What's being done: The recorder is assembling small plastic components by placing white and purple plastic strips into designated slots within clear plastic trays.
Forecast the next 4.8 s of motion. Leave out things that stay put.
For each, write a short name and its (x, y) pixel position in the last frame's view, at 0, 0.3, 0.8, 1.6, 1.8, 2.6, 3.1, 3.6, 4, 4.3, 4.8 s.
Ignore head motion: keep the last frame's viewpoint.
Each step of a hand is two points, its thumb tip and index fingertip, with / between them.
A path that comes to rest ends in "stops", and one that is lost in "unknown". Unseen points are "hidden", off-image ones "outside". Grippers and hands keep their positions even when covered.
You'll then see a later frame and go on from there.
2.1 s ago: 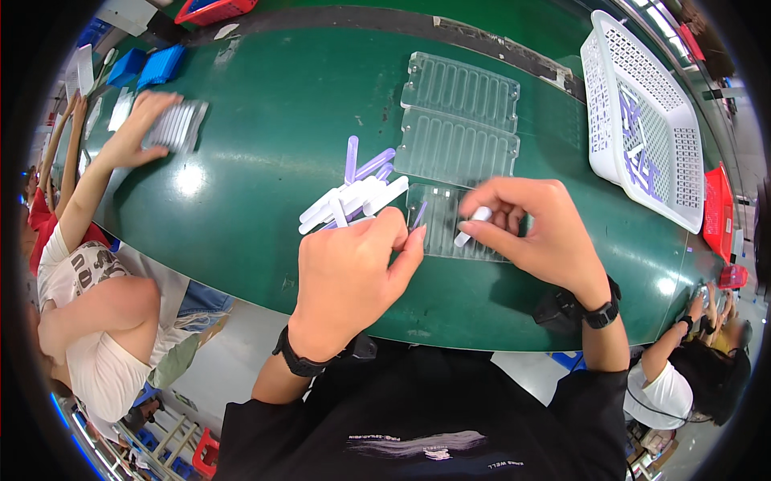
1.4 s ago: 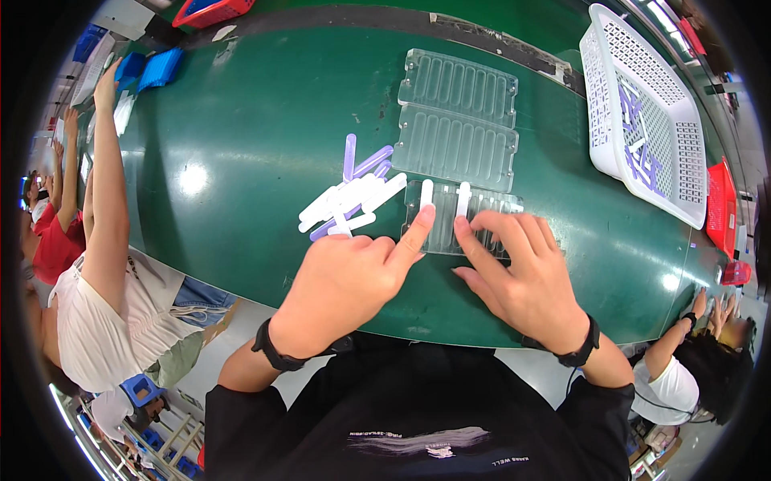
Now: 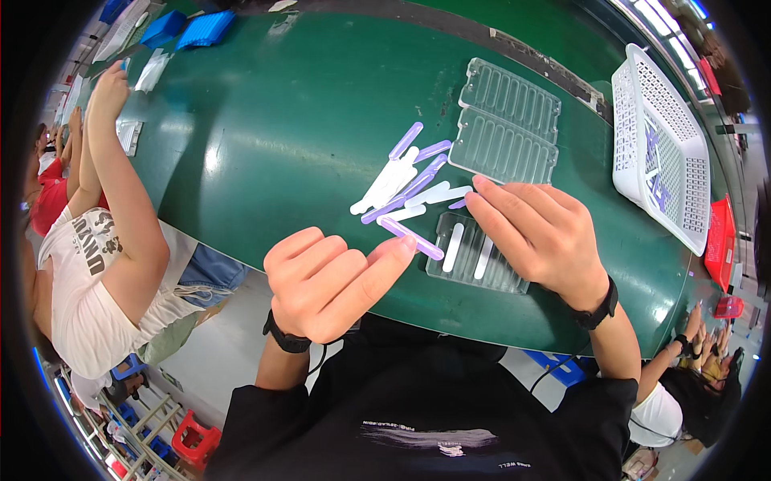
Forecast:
white and purple plastic strip: (411, 237) (422, 247) (443, 280) (457, 295) (459, 306) (463, 240) (454, 266) (461, 254) stops
white and purple plastic strip: (459, 203) (468, 195) (485, 299) (521, 292) (524, 276) (497, 261) stops
white and purple plastic strip: hidden hidden (459, 205) (459, 205) (459, 205) (459, 205) (459, 205) (461, 207) (457, 205) (471, 216) (514, 210)
white and purple plastic strip: hidden hidden hidden hidden hidden hidden hidden hidden hidden (365, 219) (417, 303)
left hand: (388, 249)/(403, 237) (398, 252)/(415, 244) (416, 284)/(439, 281) (430, 302)/(452, 288) (436, 313)/(450, 297) (462, 252)/(437, 265) (417, 295)/(449, 274) (415, 239)/(418, 207) (349, 213)/(338, 209) (362, 220)/(353, 213) (371, 280)/(407, 301)
right hand: (494, 219)/(482, 195) (480, 210)/(476, 192) (503, 292)/(494, 301) (538, 299)/(537, 303) (540, 290)/(538, 291) (496, 247)/(505, 234) (514, 294)/(504, 278) (484, 224)/(495, 224) (472, 209)/(483, 205) (483, 216)/(499, 211) (518, 217)/(508, 209)

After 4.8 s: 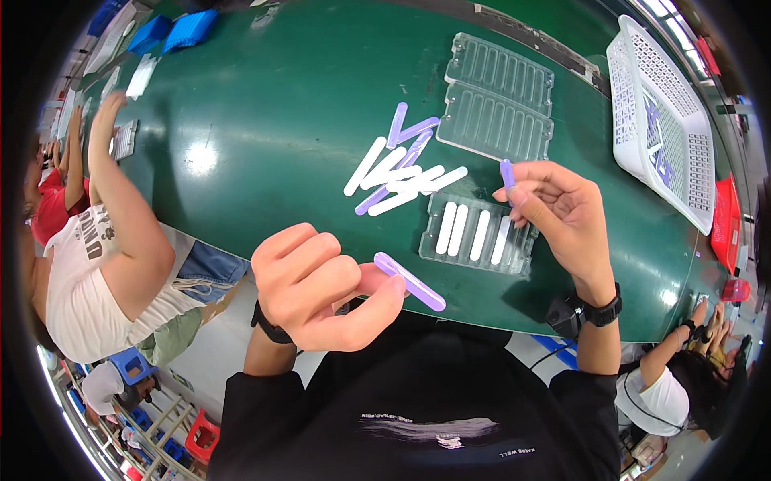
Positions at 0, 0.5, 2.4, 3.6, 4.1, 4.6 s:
white and purple plastic strip: (510, 183) (523, 181) (463, 253) stops
white and purple plastic strip: (410, 281) (435, 280) (415, 246) stops
white and purple plastic strip: hidden hidden hidden (427, 191) (439, 191) (427, 236)
white and purple plastic strip: hidden hidden hidden (481, 237) (487, 237) (499, 245)
left hand: (364, 260)/(398, 278) (410, 272)/(424, 257) (412, 282)/(410, 263) (414, 210)/(401, 205) (411, 204)/(417, 200) (417, 252)/(386, 275)
right hand: (516, 192)/(505, 184) (527, 187)/(513, 188) (474, 289)/(467, 277) (514, 234)/(517, 226) (512, 252)/(512, 240) (497, 261)/(503, 249)

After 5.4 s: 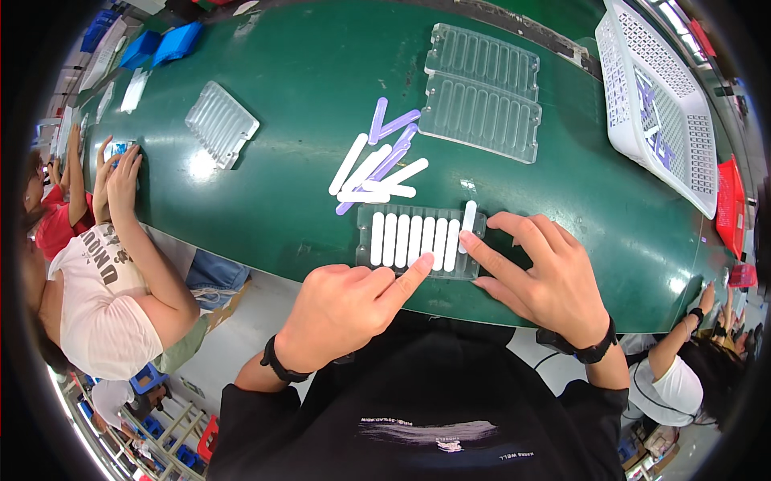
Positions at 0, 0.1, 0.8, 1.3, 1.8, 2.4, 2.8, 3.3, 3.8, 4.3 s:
clear slotted plastic tray: (420, 240) (420, 240) (420, 240) (418, 240) (354, 132) (239, 44) stops
clear slotted plastic tray: (222, 124) (222, 124) (222, 124) (222, 124) (217, 131) (313, 234) (377, 262) (479, 258) stops
white and purple plastic strip: (377, 238) (377, 238) (377, 238) (374, 240) (291, 122) (216, 48) stops
white and purple plastic strip: (414, 240) (414, 240) (414, 240) (414, 239) (340, 130) (233, 45) stops
white and purple plastic strip: (389, 239) (389, 239) (389, 239) (390, 239) (312, 124) (221, 47) stops
white and purple plastic strip: (440, 243) (440, 243) (440, 243) (439, 243) (383, 138) (250, 44) stops
white and purple plastic strip: (452, 244) (452, 244) (452, 244) (450, 245) (400, 144) (255, 46) (255, 37) stops
white and purple plastic strip: (402, 240) (402, 240) (402, 240) (401, 240) (324, 127) (228, 46) stops
white and purple plastic strip: (428, 239) (428, 240) (430, 241) (427, 240) (357, 135) (240, 44) stops
white and purple plastic strip: (467, 225) (465, 243) (469, 248) (466, 246) (423, 149) (299, 58) (261, 37) stops
left hand: (385, 291)/(429, 254) (384, 292)/(431, 254) (392, 289)/(433, 256) (411, 284)/(433, 254) (268, 187)/(227, 155) (367, 289)/(342, 261) (375, 282)/(317, 222) (441, 253)/(386, 252) (358, 181)/(321, 204) (351, 182)/(326, 155)
right hand: (492, 278)/(474, 249) (491, 283)/(472, 261) (494, 281)/(468, 264) (477, 287)/(467, 220) (395, 182)/(386, 73) (248, 72)/(249, 16) (474, 164)/(472, 136) (493, 377)/(513, 360) (469, 385)/(502, 392) (514, 366)/(541, 373)

